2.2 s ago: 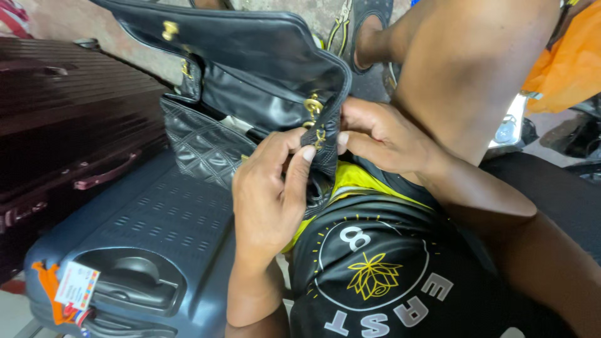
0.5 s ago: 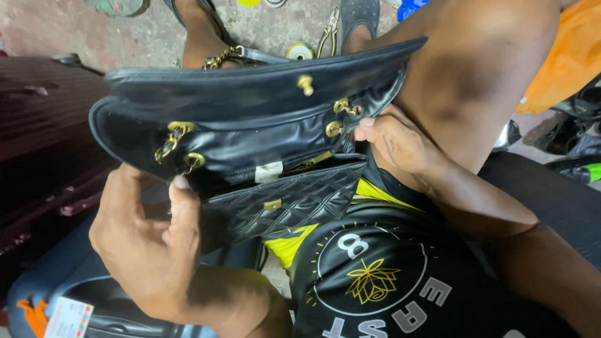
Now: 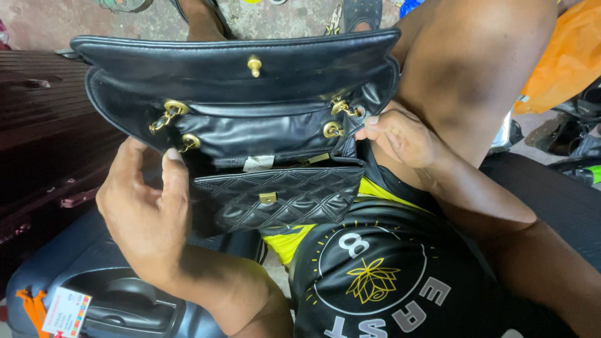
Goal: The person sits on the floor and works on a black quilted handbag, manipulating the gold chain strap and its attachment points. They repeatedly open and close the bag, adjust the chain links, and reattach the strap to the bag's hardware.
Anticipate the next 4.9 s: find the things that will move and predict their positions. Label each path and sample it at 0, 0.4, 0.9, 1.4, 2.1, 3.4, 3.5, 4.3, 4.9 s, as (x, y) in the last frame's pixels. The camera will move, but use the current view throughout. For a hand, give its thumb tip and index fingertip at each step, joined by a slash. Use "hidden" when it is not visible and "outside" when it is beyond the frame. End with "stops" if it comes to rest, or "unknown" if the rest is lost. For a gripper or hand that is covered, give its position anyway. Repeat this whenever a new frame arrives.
black quilted handbag with gold chain strap: (258, 136) (250, 137) (260, 130) (263, 135) (242, 150) (244, 149) (240, 158) (243, 157) (238, 155)
left hand: (168, 150)/(161, 131) (177, 147)/(162, 128) (193, 142)/(173, 127) (197, 138)/(169, 121) (310, 144)/(299, 136) (310, 129)/(297, 110) (311, 132)/(295, 115) (317, 136)/(310, 123) (316, 135)/(305, 135)
right hand: (376, 122)/(357, 106) (380, 123)/(346, 88) (372, 119)/(355, 112) (350, 127)/(338, 120) (344, 149)/(330, 109) (350, 133)/(335, 97) (347, 135)/(335, 103) (343, 142)/(328, 111) (357, 153)/(330, 113)

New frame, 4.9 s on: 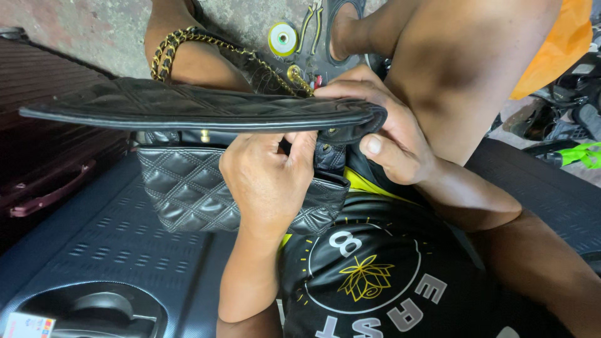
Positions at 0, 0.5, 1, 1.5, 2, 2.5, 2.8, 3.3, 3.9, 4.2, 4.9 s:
black quilted handbag with gold chain strap: (221, 146) (216, 145) (204, 187) (172, 191) (187, 192) (185, 197) (192, 202) (162, 208) (154, 207) (157, 209) (161, 207)
left hand: (311, 121)/(300, 121) (302, 149)/(296, 144) (279, 252)/(267, 233) (253, 260)/(225, 236) (271, 263)/(244, 237) (285, 271)/(266, 245) (309, 266)/(297, 242) (266, 284)/(247, 262) (252, 285)/(235, 257) (251, 272)/(236, 248) (259, 261)/(249, 243)
right hand: (363, 141)/(328, 95) (405, 152)/(377, 86) (311, 197)/(303, 197) (301, 242)/(276, 239) (320, 224)/(313, 214) (307, 249)/(305, 237) (308, 245)/(303, 229) (325, 186)/(319, 181) (348, 174)/(335, 168) (359, 180)/(353, 164) (361, 175)/(361, 165)

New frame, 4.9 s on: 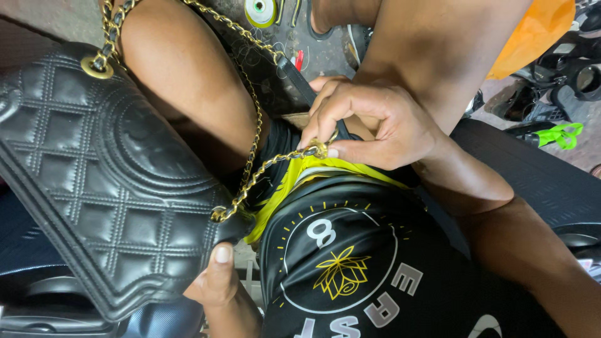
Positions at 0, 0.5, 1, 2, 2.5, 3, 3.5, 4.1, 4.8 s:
black quilted handbag with gold chain strap: (108, 183) (129, 167) (143, 177) (142, 181) (146, 179) (143, 184) (145, 184) (145, 182) (138, 179)
left hand: (226, 242)/(217, 224) (260, 226)/(256, 211) (290, 226)/(285, 209) (229, 224)/(220, 206) (233, 223)/(222, 204) unknown
right hand: (328, 150)/(327, 139) (314, 169)/(302, 153) (323, 164)/(307, 154) (287, 185)/(276, 174) (285, 180)/(278, 173) (337, 154)/(330, 148) (334, 166)/(319, 157) (325, 160)/(313, 156) (310, 177)/(302, 172)

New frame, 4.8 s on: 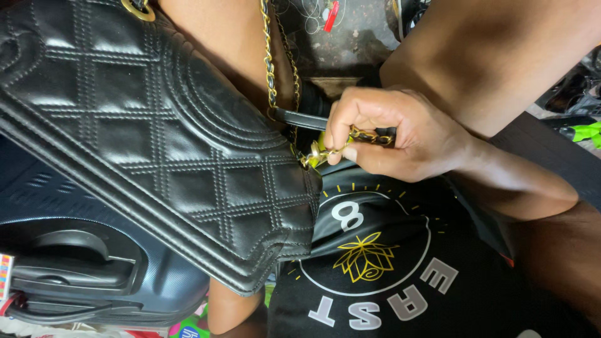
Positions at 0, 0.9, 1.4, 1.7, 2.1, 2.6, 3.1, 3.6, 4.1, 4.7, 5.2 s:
black quilted handbag with gold chain strap: (160, 136) (161, 140) (158, 138) (156, 137) (154, 138) (147, 136) (212, 90) (209, 97) (211, 99) (212, 102) (214, 103)
right hand: (346, 155)/(339, 149) (337, 161)/(324, 154) (324, 168)/(314, 164) (322, 170)/(315, 164) (318, 172)/(311, 169) (320, 181)/(300, 166) (332, 164)/(337, 122) (342, 120)/(326, 102) (346, 116)/(337, 110) (337, 121)/(338, 94) (344, 119)/(340, 97)

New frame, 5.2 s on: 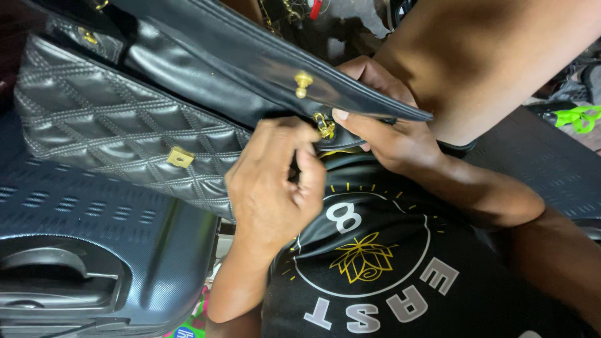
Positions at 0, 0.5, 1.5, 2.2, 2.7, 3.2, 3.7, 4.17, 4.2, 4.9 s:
black quilted handbag with gold chain strap: (197, 99) (191, 98) (196, 97) (208, 95) (220, 88) (209, 71) (262, 42) (254, 58) (255, 58) (249, 77)
left hand: (306, 138)/(304, 130) (303, 121)/(296, 120) (300, 117)/(294, 115) (308, 110)/(301, 104) (310, 103)/(299, 101) (308, 91)/(297, 92) (318, 132)/(314, 107) (310, 135)/(300, 122) (310, 135)/(298, 124) (333, 163)/(311, 153)
right hand: (337, 112)/(332, 89) (329, 122)/(327, 96) (341, 116)/(334, 85) (341, 120)/(340, 84) (342, 110)/(336, 73) (331, 93)/(322, 62) (360, 103)/(369, 11) (347, 118)/(345, 45) (346, 119)/(343, 47) (345, 126)/(342, 66)

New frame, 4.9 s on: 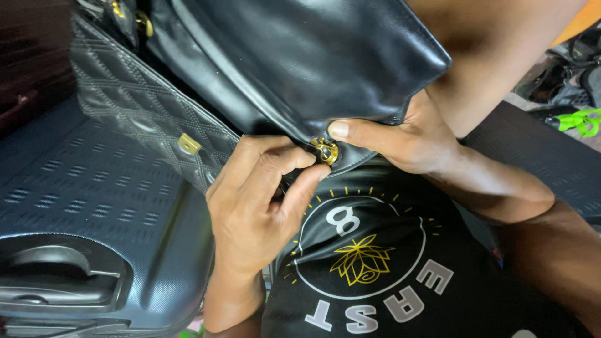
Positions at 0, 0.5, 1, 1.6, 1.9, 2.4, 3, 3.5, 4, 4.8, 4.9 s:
black quilted handbag with gold chain strap: (249, 84) (246, 87) (245, 89) (240, 92) (240, 92) (242, 96) (197, 113) (139, 140) hidden (216, 17) (215, 35)
left hand: (328, 164)/(306, 153) (316, 152)/(293, 148) (312, 154)/(301, 155) (304, 146)/(295, 149) (306, 142)/(292, 144) (302, 149)/(292, 149) (275, 172)/(266, 168) (270, 197)/(257, 188) (80, 277)/(71, 239) (269, 145)/(257, 127) (262, 144)/(251, 124)
right hand: (340, 131)/(336, 74) (338, 129)/(335, 72) (338, 137)/(331, 92) (335, 139)/(325, 88) (336, 140)/(323, 85) (423, 129)/(375, 74) (313, 160)/(299, 149) (271, 183)/(268, 166) (203, 279)/(180, 203) (281, 139)/(292, 130) (275, 147)/(281, 125)

